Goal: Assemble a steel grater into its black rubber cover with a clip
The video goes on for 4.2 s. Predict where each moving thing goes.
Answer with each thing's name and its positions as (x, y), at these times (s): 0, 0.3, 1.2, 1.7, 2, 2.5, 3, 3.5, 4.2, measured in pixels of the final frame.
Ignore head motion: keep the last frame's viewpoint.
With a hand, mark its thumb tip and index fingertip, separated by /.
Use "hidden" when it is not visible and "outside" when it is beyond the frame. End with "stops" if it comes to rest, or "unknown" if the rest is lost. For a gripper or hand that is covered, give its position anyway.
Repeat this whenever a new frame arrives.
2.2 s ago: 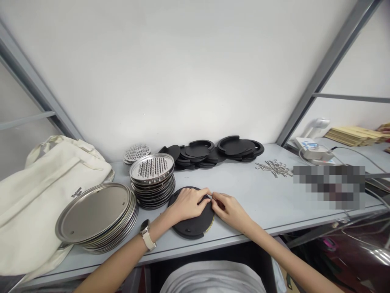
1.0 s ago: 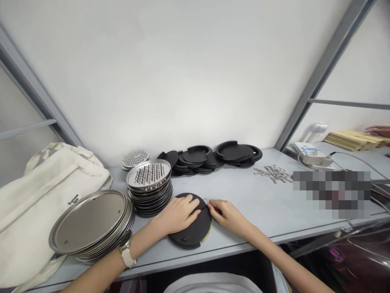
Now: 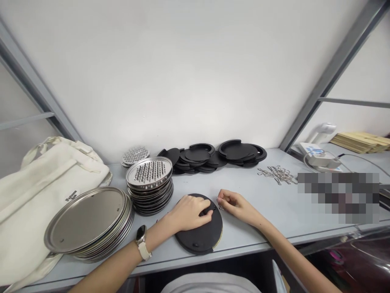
black round rubber cover with steel insert: (199, 225) (198, 224) (198, 224) (197, 225) (198, 224) (198, 225) (200, 225) (194, 217) (194, 222)
left hand: (210, 212)/(204, 212) (210, 212)/(205, 212) (211, 212)/(203, 214) (211, 211)/(202, 214) (211, 211)/(202, 214) (211, 211)/(201, 214) (213, 211)/(203, 214) (207, 203)/(200, 206) (208, 212)/(202, 213)
right hand: (218, 199)/(222, 207) (216, 200)/(223, 209) (215, 201)/(220, 212) (215, 202)/(218, 212) (215, 202)/(219, 213) (216, 203)/(220, 212) (218, 204)/(224, 213) (219, 207)/(227, 216) (215, 201)/(220, 212)

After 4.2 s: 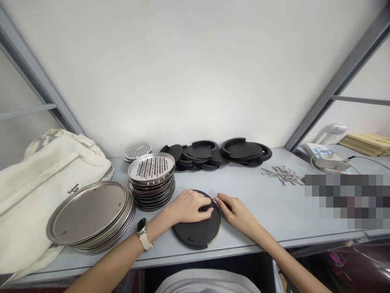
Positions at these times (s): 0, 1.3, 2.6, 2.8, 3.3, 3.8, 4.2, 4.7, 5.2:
left hand: (210, 210)/(204, 211) (212, 209)/(203, 210) (212, 209)/(202, 210) (212, 209)/(201, 210) (212, 209)/(202, 210) (212, 208)/(201, 210) (213, 204)/(214, 202) (210, 204)/(208, 207) (209, 196)/(208, 201)
right hand: (217, 199)/(222, 210) (215, 201)/(218, 211) (215, 202)/(218, 213) (216, 203)/(219, 214) (216, 203)/(222, 215) (218, 202)/(221, 210) (218, 201)/(219, 209) (216, 205)/(214, 210) (221, 198)/(221, 203)

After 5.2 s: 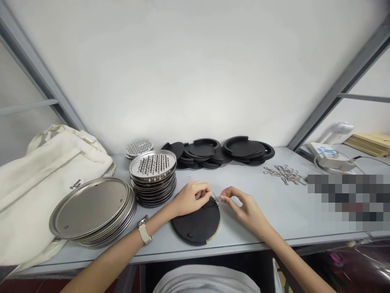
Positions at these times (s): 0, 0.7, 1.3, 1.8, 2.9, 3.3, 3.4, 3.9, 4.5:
left hand: (211, 194)/(210, 199) (214, 194)/(213, 200) (213, 202)/(212, 199) (213, 206)/(219, 201) (214, 206)/(221, 201) stops
right hand: (223, 196)/(222, 201) (224, 195)/(223, 207) (220, 195)/(224, 206) (218, 199)/(222, 211) (220, 204)/(221, 211) stops

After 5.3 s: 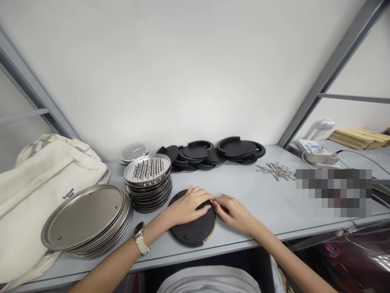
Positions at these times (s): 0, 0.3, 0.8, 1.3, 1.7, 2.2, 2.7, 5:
left hand: (210, 207)/(216, 202) (210, 207)/(216, 202) (210, 207)/(216, 203) (210, 207)/(215, 203) (210, 207)/(215, 203) (210, 207)/(215, 203) (210, 207)/(216, 202) (230, 214)/(226, 214)

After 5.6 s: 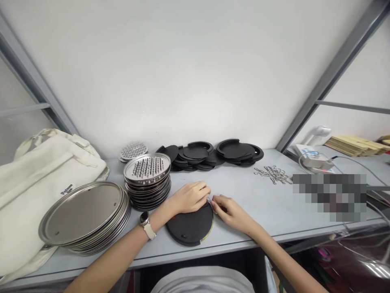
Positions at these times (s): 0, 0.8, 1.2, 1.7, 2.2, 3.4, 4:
left hand: (208, 197)/(207, 197) (207, 206)/(209, 202) (207, 206)/(209, 203) (207, 206)/(208, 205) (208, 206)/(208, 205) (208, 206)/(211, 203) (209, 203)/(211, 202)

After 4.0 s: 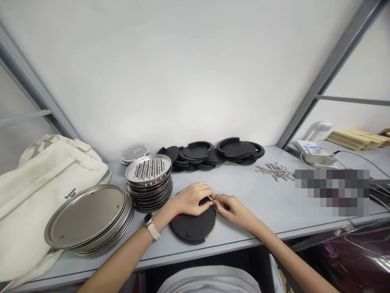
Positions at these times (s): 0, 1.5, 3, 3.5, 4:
left hand: (211, 202)/(213, 201) (209, 201)/(203, 196) (210, 207)/(210, 200) stops

